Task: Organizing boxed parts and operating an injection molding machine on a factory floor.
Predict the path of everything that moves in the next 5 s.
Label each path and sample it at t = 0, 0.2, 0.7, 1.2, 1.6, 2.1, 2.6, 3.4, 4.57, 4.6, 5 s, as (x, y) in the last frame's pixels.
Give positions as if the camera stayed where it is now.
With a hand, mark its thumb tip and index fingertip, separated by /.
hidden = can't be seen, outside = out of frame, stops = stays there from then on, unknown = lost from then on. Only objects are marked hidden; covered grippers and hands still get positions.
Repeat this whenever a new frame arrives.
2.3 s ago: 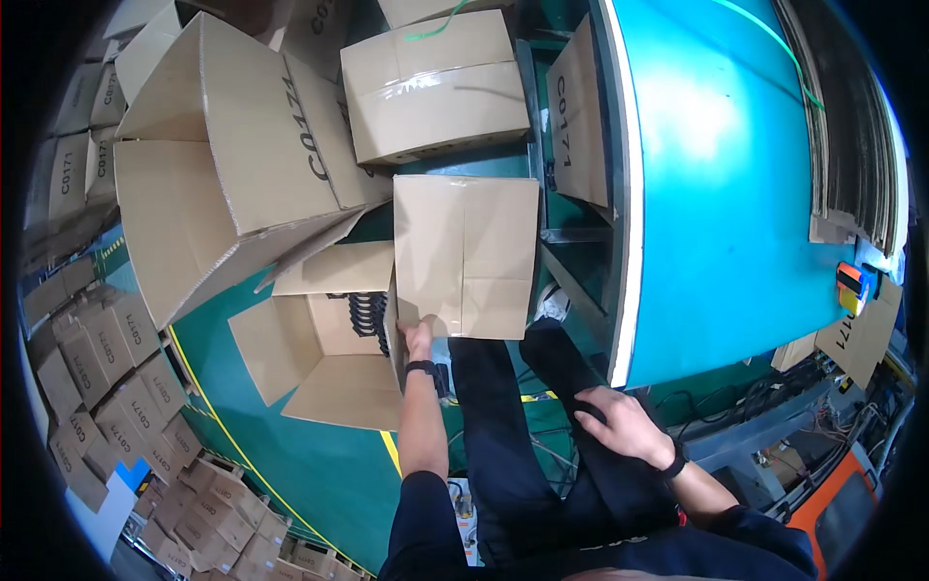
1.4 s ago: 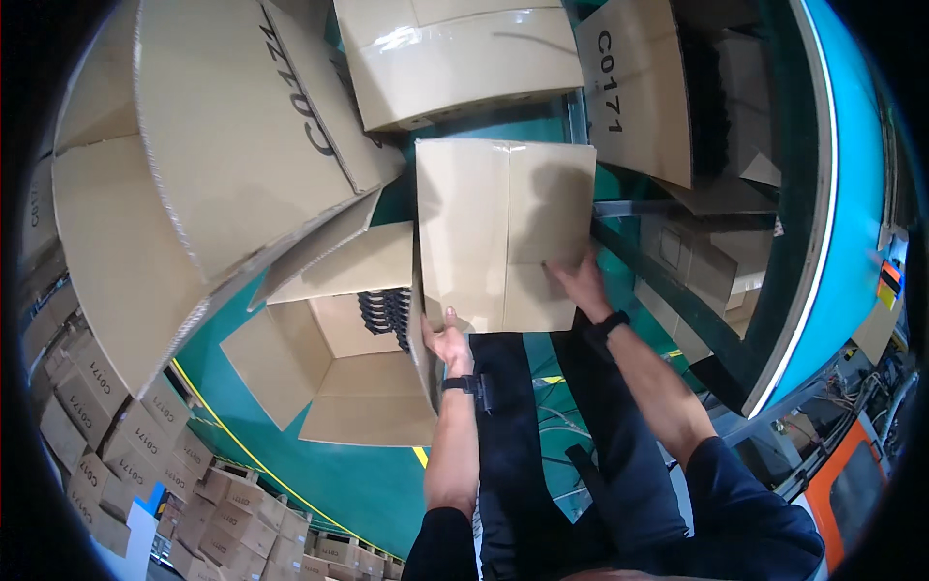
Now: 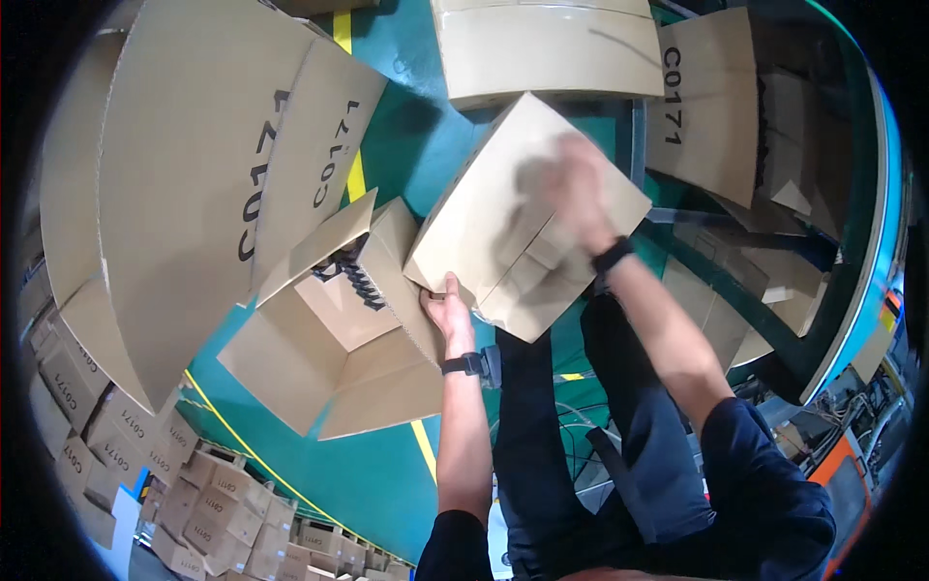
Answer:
small sealed cardboard box: (523, 218) (524, 212) (551, 185) (557, 182) (544, 173) (551, 172) (555, 176) (568, 176) stops
left hand: (453, 276)/(425, 275) (459, 264)/(435, 265) (476, 173)/(440, 155) (494, 258)/(468, 248) (501, 258)/(463, 250) (502, 256)/(469, 248) (493, 252)/(456, 239) (440, 284)/(419, 271) outside outside outside
right hand: (537, 172)/(552, 142) (598, 188)/(622, 175) (624, 210)/(636, 221) (623, 269)/(621, 282) (643, 229)/(633, 238) (649, 236)/(637, 237) (627, 237)/(641, 234) (627, 175)/(641, 152) outside outside outside

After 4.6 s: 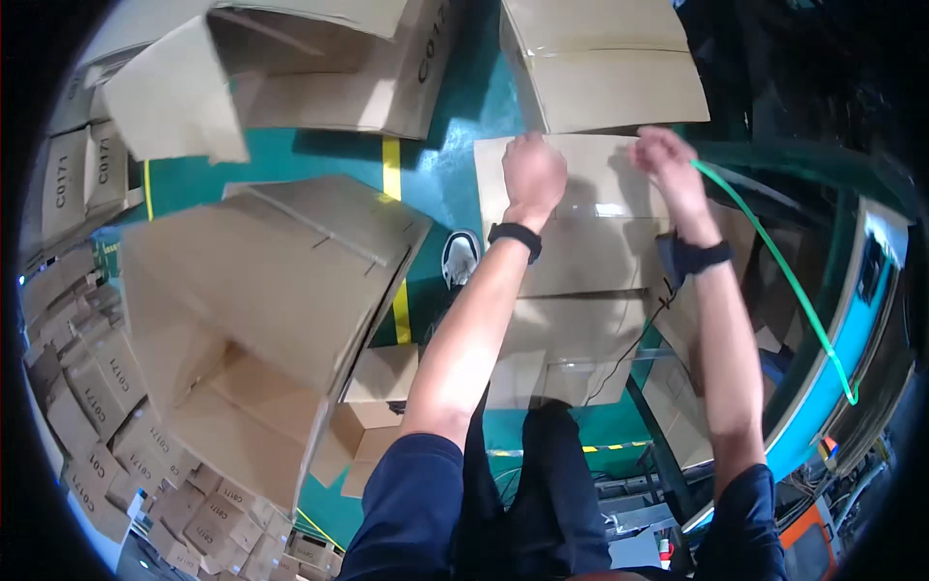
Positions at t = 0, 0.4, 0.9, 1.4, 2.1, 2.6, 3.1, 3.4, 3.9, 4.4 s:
taped C0171 cardboard box: (584, 215) (584, 215) (584, 215) (568, 215) (556, 207) (549, 213) (540, 227) (570, 221) (577, 64) (580, 81)
sealed cardboard box with yellowish tape: (607, 64) (594, 79) (585, 85) (577, 100) (561, 100) stops
left hand: (559, 153)/(536, 137) (571, 133)/(535, 127) (519, 111)/(491, 106) (496, 155)/(470, 151) (473, 129)/(468, 130) (468, 183)/(489, 195) (411, 244)/(424, 242) (385, 269)/(405, 258) (432, 16)/(482, 39) (434, 86)/(455, 88)
right hand: (649, 141)/(637, 135) (669, 74)/(690, 77) (663, 90)/(684, 98) (658, 101)/(676, 101) (653, 172)/(680, 174) (653, 175)/(653, 192) (677, 198)/(670, 221) (772, 189)/(750, 205) (728, 40)/(728, 55) (760, 128)/(752, 126)

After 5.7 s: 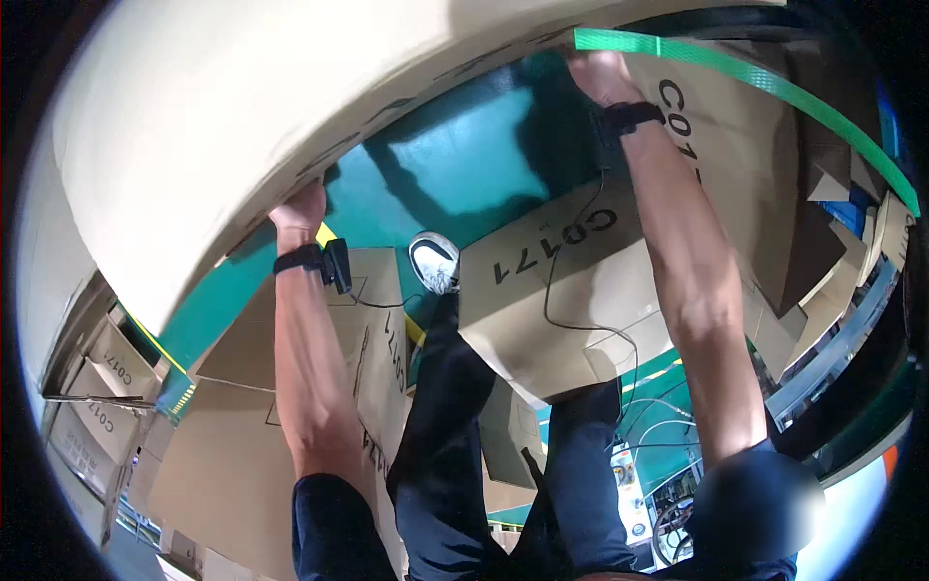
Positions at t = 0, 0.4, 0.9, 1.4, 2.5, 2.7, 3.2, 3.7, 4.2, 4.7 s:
small sealed cardboard box: (559, 298) (559, 298) (559, 298) (559, 298) (559, 298) (574, 310) (562, 303) (520, 226) (521, 222) (524, 206)
taped C0171 cardboard box: (319, 87) (357, 120) (299, 76) (316, 67) (406, 27) stops
left hand: (257, 167)/(282, 140) (304, 188)/(320, 162) (269, 187)/(303, 156) (282, 181)/(298, 150) (436, 295)/(440, 285) (485, 331)/(483, 324) (486, 325)/(480, 308) (406, 216)/(403, 224) (390, 197)/(389, 221) (443, 283)/(455, 280)
right hand: outside (627, 11)/outside (586, 14)/(576, 12) (610, 2)/outside (671, 207)/(667, 217) (659, 239)/(658, 242) (657, 232)/(655, 224) (621, 103)/(638, 94) (613, 112)/(631, 94) (632, 128)/(644, 114)

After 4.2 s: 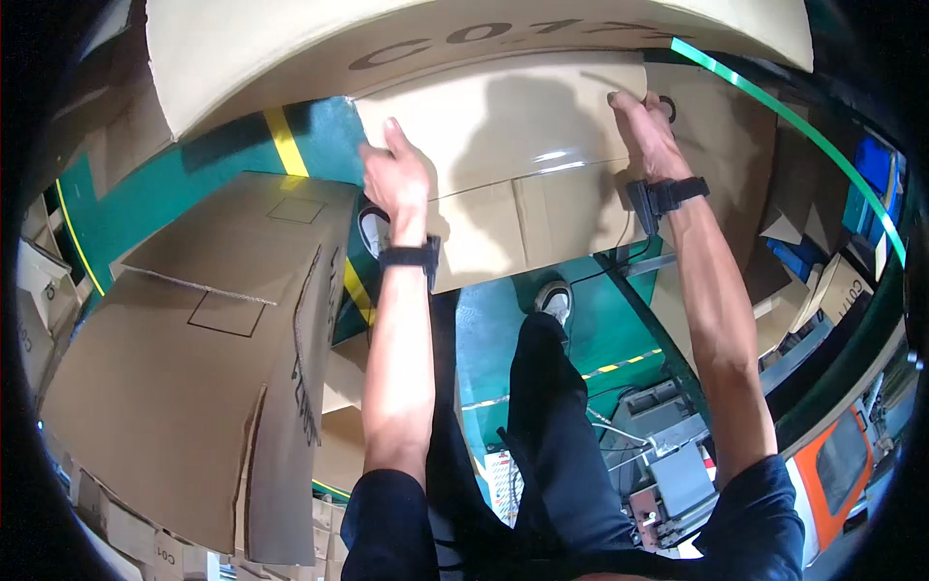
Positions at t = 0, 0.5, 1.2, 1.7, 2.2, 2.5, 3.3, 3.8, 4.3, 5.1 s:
small sealed cardboard box: (511, 171) (519, 158) (508, 151) (481, 200) stops
open cardboard box with a few black plastic parts: (341, 421) (341, 421) (341, 421) (341, 421) (341, 421) (377, 471) (383, 484) (461, 580) outside (442, 515)
left hand: (390, 118)/(374, 146) (409, 225)/(417, 230) (437, 260)/(456, 239) (440, 362)/(442, 349) (515, 520)/(526, 513) (483, 508)/(489, 511) (349, 471)/(353, 476) (408, 551)/(414, 556) outside (411, 507)/(416, 510)
right hand: (614, 101)/(629, 95) (626, 119)/(635, 116) (625, 153)/(637, 145) (542, 229)/(561, 195) (464, 422)/(473, 401) (455, 434)/(461, 416) (475, 436)/(482, 424) (570, 507)/(582, 493) (697, 525)/(699, 513) (498, 462)/(502, 455)

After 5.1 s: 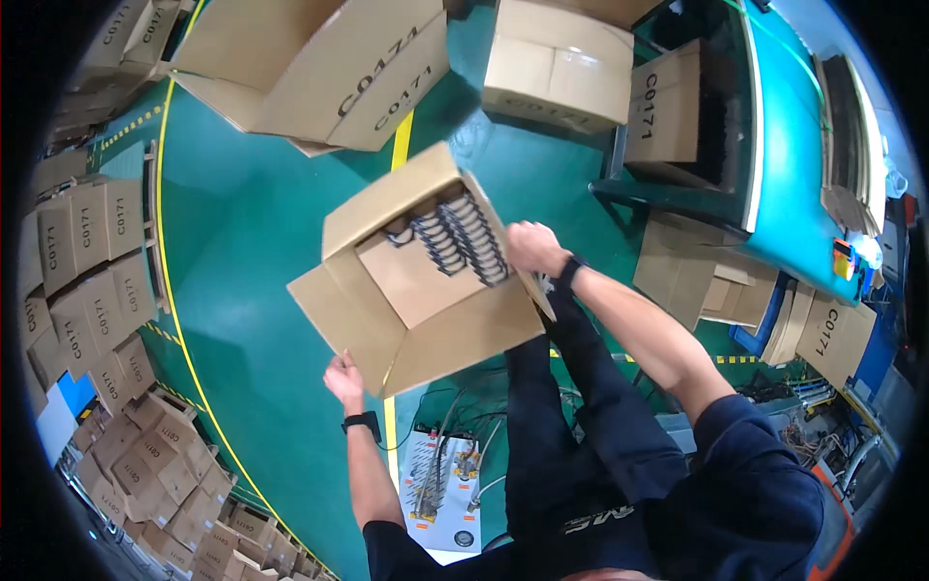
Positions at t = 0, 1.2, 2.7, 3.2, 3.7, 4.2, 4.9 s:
open cardboard box with a few black plastic parts: (424, 273) (563, 176) (812, 336) stops
empty open cardboard box: (704, 276) (704, 276) (653, 266) (645, 284) (713, 364) (755, 365) (770, 329)
flat cardboard divider sheet: hidden hidden (721, 300) (716, 314) (785, 399) (821, 400) (828, 360)
left hand: (346, 351)/(347, 367) (413, 188)/(404, 204) (678, 271)/(664, 258) (676, 290)/(662, 293) (794, 348)/(788, 347) (842, 348)/(842, 341) (846, 309)/(846, 302)
right hand: (511, 246)/(516, 243) (612, 220)/(612, 220) (748, 321)/(754, 317) (742, 318)/(739, 324) (780, 422)/(773, 430) (798, 443)/(791, 451) (808, 402)/(802, 409)

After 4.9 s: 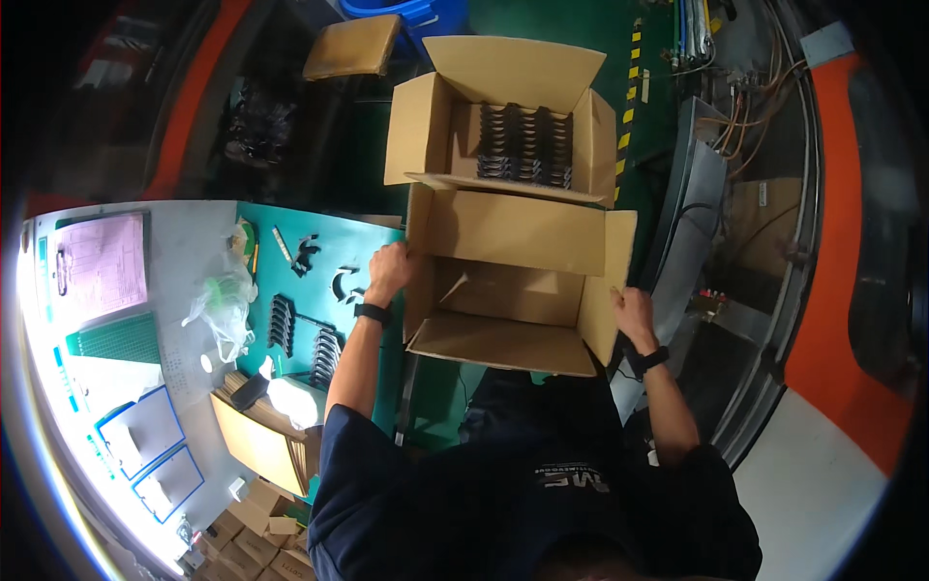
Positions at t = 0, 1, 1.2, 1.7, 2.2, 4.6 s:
empty open cardboard box: (515, 283) (501, 261) (501, 266) (507, 266) (512, 286) (492, 228)
flat cardboard divider sheet: (511, 295) (504, 265) (504, 265) (504, 264) (502, 268) hidden
left hand: (414, 254)/(403, 259) (563, 171)/(537, 169) (557, 180)/(541, 171) (527, 303)/(517, 320) (522, 312)/(521, 316) (430, 76)/(427, 102)
right hand: (612, 290)/(623, 302) (652, 209)/(652, 209) (599, 193)/(587, 156) (571, 189)/(569, 169) (572, 179)/(566, 167) unknown

